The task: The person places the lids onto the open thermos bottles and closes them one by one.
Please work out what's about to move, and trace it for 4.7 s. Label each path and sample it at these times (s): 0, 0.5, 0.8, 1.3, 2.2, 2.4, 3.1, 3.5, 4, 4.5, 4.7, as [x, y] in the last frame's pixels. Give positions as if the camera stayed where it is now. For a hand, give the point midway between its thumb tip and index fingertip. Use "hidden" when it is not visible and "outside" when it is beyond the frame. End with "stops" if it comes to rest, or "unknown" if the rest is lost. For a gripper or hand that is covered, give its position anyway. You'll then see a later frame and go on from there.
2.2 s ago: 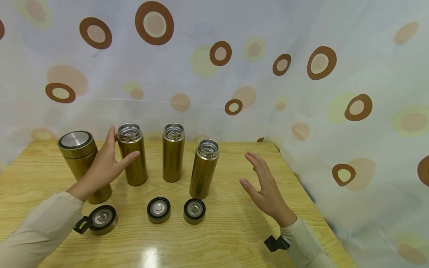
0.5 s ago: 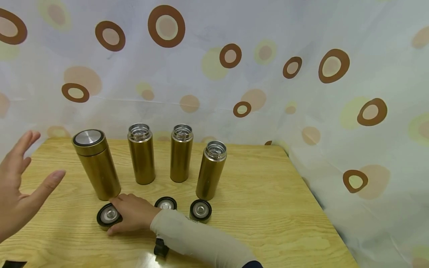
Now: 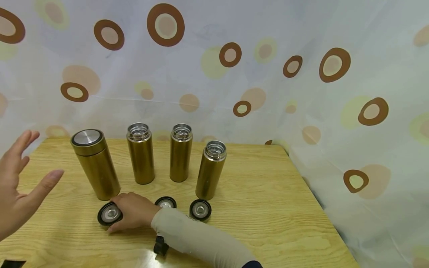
gold and black thermos lid: [111, 215] [126, 203] [153, 202] [219, 203] [246, 200] [246, 197] [236, 169] [217, 147] [194, 131] [168, 123] [161, 120]
left hand: [59, 149] [75, 148] [100, 147] [140, 140] [147, 137] stops
right hand: [118, 212] [132, 201] [158, 199] [219, 199] [250, 194] [250, 193] [241, 165] [223, 143] [200, 128] [174, 119] [167, 115]

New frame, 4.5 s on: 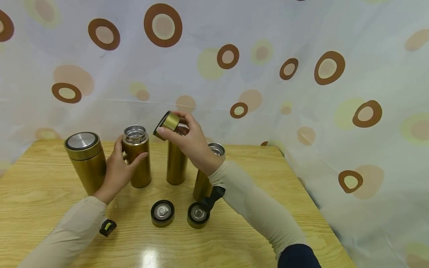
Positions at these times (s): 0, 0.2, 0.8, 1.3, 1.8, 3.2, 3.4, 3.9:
gold and black thermos lid: [168, 125] [161, 122] [142, 123] [136, 125] [133, 126] [134, 132] [134, 132] hidden
right hand: [173, 121] [166, 117] [145, 120] [138, 123] [134, 126] [135, 130] [135, 131] unknown

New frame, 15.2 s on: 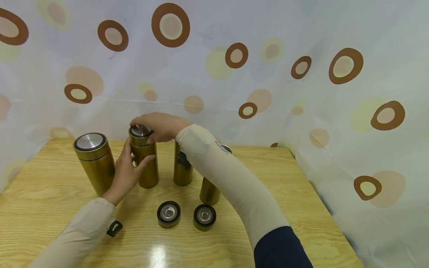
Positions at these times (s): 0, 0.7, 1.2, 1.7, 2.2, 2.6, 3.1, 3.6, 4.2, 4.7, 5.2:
left hand: [152, 143] [152, 143] [152, 143] [152, 146] [152, 145] [150, 143] [154, 148] [183, 151] [187, 143] stops
right hand: [147, 134] [148, 137] [148, 136] [148, 135] [148, 135] [155, 124] [222, 138] [245, 177] [236, 194] [229, 198] [197, 210]

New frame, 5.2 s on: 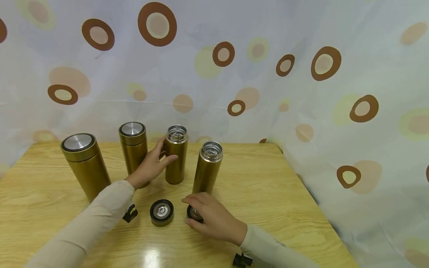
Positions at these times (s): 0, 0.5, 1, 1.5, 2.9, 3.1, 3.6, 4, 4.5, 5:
gold and black thermos lid: [162, 212] [161, 212] [162, 213] [161, 213] [183, 183] [187, 181] [199, 166] [213, 144] [202, 122] [184, 116]
right hand: [190, 206] [170, 209] [170, 213] [170, 214] [187, 180] [190, 178] [204, 163] [217, 141] [208, 117] [186, 114]

